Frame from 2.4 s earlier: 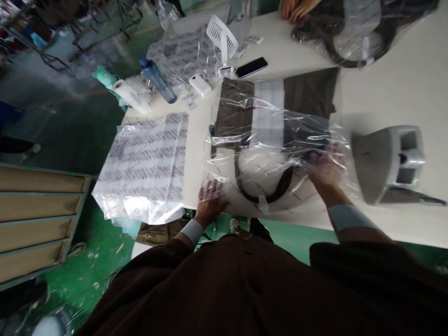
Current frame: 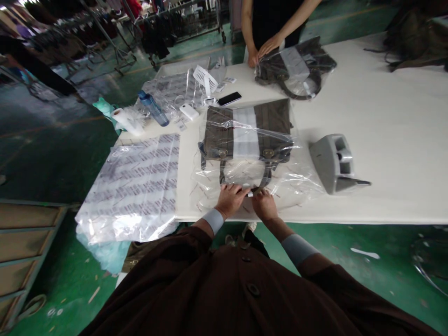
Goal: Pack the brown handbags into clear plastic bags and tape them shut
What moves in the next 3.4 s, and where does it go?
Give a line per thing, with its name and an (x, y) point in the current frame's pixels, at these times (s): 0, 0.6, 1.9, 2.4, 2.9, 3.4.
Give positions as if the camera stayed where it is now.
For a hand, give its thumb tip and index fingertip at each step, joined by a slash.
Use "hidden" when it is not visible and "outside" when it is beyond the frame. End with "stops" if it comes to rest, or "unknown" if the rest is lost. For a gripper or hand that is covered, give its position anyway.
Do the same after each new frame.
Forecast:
left hand: (244, 196)/(250, 190) (214, 206)/(210, 195) (184, 204)/(184, 201) (196, 211)/(200, 200) (246, 222)/(247, 211) (244, 214)/(246, 213)
right hand: (255, 196)/(254, 195) (299, 211)/(308, 206) (328, 204)/(333, 198) (329, 217)/(327, 208) (334, 217)/(332, 210) (259, 222)/(258, 214)

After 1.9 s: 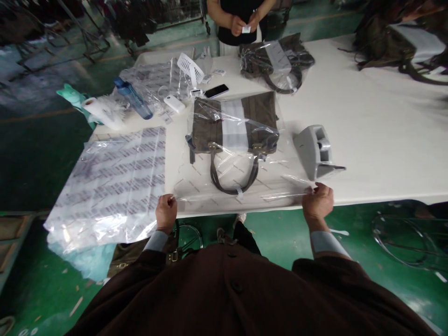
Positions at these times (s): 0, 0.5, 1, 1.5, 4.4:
left hand: (173, 199)/(173, 196) (186, 205)/(190, 193) (237, 212)/(238, 202) (235, 205)/(237, 204) (239, 204)/(237, 204)
right hand: (310, 189)/(315, 183) (311, 201)/(309, 193) (315, 201)/(314, 194) (250, 211)/(248, 204) unknown

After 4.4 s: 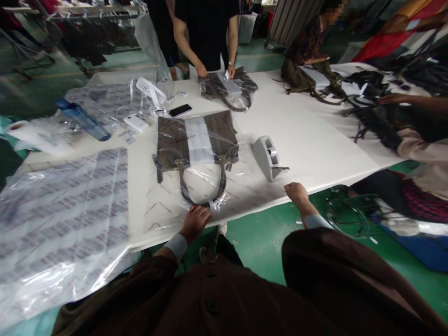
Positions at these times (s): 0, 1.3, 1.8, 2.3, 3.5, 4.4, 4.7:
left hand: (211, 215)/(210, 216) (213, 217)/(215, 213) (212, 213)/(212, 214) (203, 221)/(207, 215) (141, 208)/(140, 207) (140, 228)/(141, 223) (135, 227)/(136, 228)

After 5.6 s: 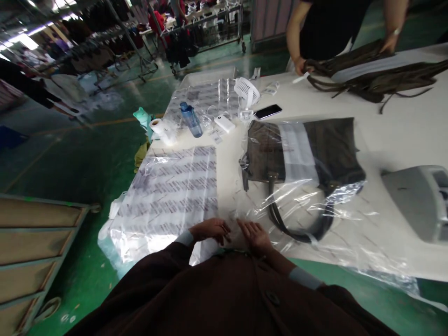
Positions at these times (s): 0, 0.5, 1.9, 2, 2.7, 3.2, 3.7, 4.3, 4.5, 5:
clear plastic bag: (301, 189) (296, 188) (309, 182) (305, 183) (307, 181) (305, 179) (307, 178) (303, 177) (307, 175) (308, 180)
left hand: (224, 231)/(229, 228) (234, 196)/(237, 199) (284, 198)/(290, 190) (284, 194)/(293, 181) (303, 188)/(298, 190) (301, 191)/(297, 192) (303, 204)/(307, 201) (306, 209)/(310, 201) (308, 211)/(311, 201) (324, 224)/(323, 208)

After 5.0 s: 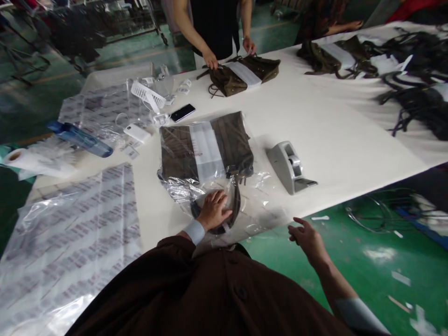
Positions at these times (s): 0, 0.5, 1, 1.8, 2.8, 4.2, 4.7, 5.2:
left hand: (230, 212)/(229, 198) (240, 233)/(235, 200) (260, 214)/(259, 214) (254, 215)/(252, 215) (210, 202)/(213, 191) (218, 203)/(216, 194) stops
right hand: (288, 226)/(292, 220) (294, 223)/(294, 213) (268, 198)/(263, 189) (255, 195)/(247, 188) (216, 186)/(219, 187) unknown

